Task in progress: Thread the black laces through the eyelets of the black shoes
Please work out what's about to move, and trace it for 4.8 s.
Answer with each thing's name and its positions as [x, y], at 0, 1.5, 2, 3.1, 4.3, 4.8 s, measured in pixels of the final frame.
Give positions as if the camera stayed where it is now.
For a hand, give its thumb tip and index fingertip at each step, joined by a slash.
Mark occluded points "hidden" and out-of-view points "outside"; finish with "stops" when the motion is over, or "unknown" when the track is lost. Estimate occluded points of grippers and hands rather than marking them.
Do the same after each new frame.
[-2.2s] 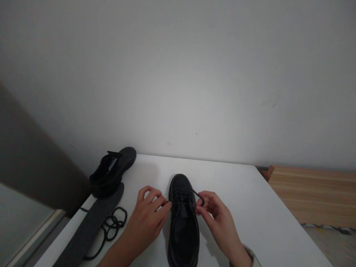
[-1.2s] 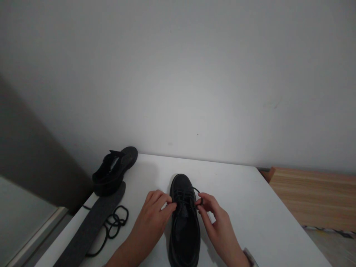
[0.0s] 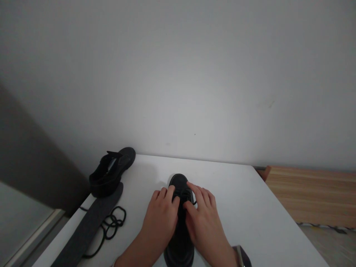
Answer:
black shoelace: [184, 198] [182, 199] [179, 200] [176, 200] [179, 202] [182, 207]
left hand: [173, 206]/[178, 204] [173, 206]/[177, 205] [161, 203]/[166, 199] [168, 207]/[174, 208] [173, 214]/[182, 212] [177, 207]/[179, 207]
right hand: [191, 212]/[182, 208] [191, 212]/[184, 213] [189, 211]/[185, 211] [182, 207]/[175, 211] [191, 218]/[186, 224] [199, 209]/[193, 219]

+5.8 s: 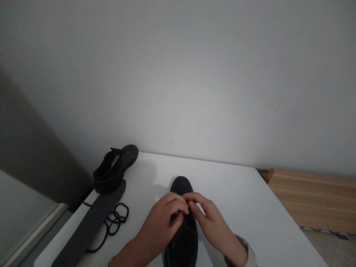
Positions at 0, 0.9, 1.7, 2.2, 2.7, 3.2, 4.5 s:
black shoelace: [187, 207] [188, 209] [191, 214] [184, 201] [185, 201] [185, 205] [264, 179]
left hand: [180, 211]/[189, 215] [176, 206]/[178, 209] [189, 214]/[192, 217] [185, 212]/[190, 218] [189, 214]/[193, 212] [182, 205]/[186, 204] [169, 225]/[173, 213]
right hand: [189, 200]/[182, 200] [202, 209]/[200, 211] [198, 208]/[191, 206] [192, 207]/[186, 206] [189, 205]/[183, 207] [188, 208]/[185, 208] [191, 224]/[192, 207]

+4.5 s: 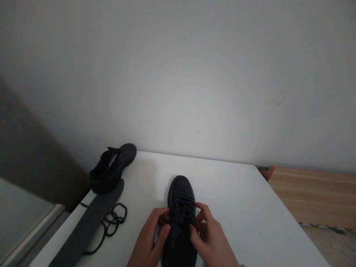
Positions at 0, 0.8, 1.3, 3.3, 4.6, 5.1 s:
black shoe: [181, 222] [258, 188] [264, 188] stops
black shoe: [112, 168] [112, 168] [113, 168] [177, 226] [189, 207] [189, 207]
gray insole: [87, 224] [87, 224] [87, 224] [92, 218] [158, 248] [193, 250]
left hand: [168, 226]/[172, 214] [109, 182]/[104, 169] [108, 177]/[105, 175] [94, 215]/[87, 212] [151, 241]/[160, 214] [172, 221]/[176, 205]
right hand: [190, 225]/[191, 207] [273, 184]/[268, 181] [284, 178]/[281, 180] [189, 188]/[195, 202] unknown

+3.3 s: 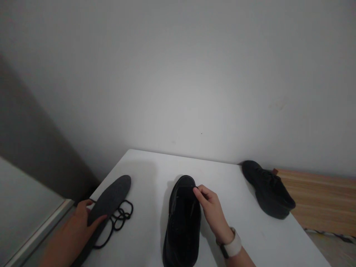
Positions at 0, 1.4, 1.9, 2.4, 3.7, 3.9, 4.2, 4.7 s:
black shoe: [182, 221] [194, 202] [194, 202] [196, 217] [189, 210] [189, 210] [190, 212] [198, 222]
gray insole: [101, 212] [167, 237] [198, 242] [223, 245] hidden hidden hidden hidden
left hand: [103, 210]/[97, 206] [160, 231]/[167, 208] [178, 216]/[181, 202] [186, 204]/[192, 198] [189, 197]/[180, 206] stops

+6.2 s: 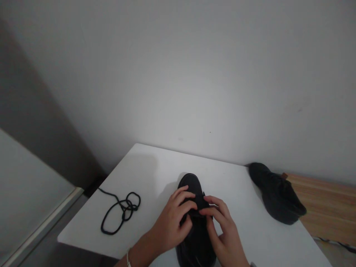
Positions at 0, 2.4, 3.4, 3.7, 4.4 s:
black shoe: [196, 220] [190, 214] stops
black shoelace: [121, 208] [186, 186] [190, 181] stops
left hand: [186, 218]/[199, 212] [105, 159]/[98, 148] [174, 172]/[175, 167] [175, 175]/[172, 169] [175, 177]/[172, 173]
right hand: [210, 215]/[201, 213] [287, 175]/[288, 163] [214, 183]/[207, 173] [209, 182]/[206, 183] [206, 185]/[206, 192]

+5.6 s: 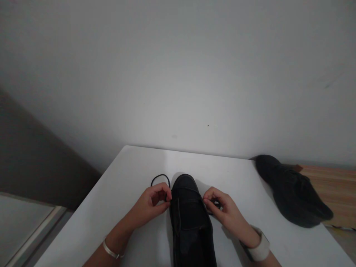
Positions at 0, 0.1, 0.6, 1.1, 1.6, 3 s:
black shoelace: [186, 189] [186, 189] [186, 189] [166, 183] [159, 179] [224, 257]
left hand: [172, 205]/[171, 202] [175, 206]/[172, 203] [175, 199]/[176, 201] [178, 207]/[183, 202] [184, 204]/[186, 202] [181, 191]/[178, 189]
right hand: [203, 198]/[205, 206] [202, 198]/[204, 206] [204, 200]/[202, 202] [206, 202]/[197, 193] [205, 202]/[195, 204] [240, 236]/[243, 251]

